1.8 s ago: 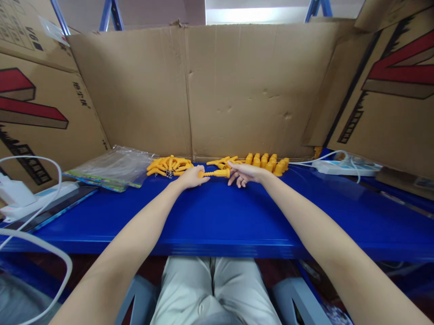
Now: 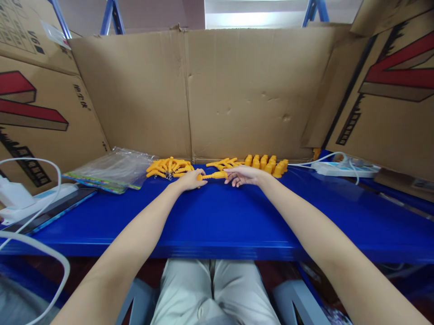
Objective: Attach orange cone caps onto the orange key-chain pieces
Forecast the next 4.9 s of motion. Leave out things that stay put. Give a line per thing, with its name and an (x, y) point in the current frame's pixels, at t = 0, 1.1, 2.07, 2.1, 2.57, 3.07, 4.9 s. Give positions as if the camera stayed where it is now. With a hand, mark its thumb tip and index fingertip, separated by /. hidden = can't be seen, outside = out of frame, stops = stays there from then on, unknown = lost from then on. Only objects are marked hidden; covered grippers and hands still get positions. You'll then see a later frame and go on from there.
orange T-handle piece with metal spiral: (202, 177) (207, 156) (212, 161) stops
orange cone cap: hidden hidden hidden hidden hidden (249, 161) (239, 171)
right hand: (223, 170)/(224, 177) (217, 165)/(210, 161) (216, 162)/(216, 161) (220, 160)/(219, 159) (247, 163)/(245, 159) (252, 166)/(249, 162) (235, 177)/(237, 170)

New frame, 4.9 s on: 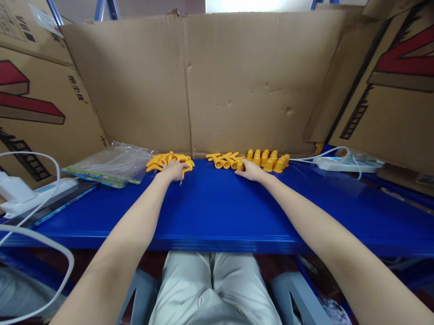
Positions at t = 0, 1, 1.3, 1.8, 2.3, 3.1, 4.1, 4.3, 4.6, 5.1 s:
orange cone cap: (240, 166) (231, 174) (227, 174) (225, 169) stops
right hand: (235, 172)/(238, 165) (234, 177)/(229, 173) (230, 178)/(226, 173) (227, 173)/(225, 167) (226, 175)/(223, 165) (225, 171)/(226, 167) (225, 162)/(228, 172) stops

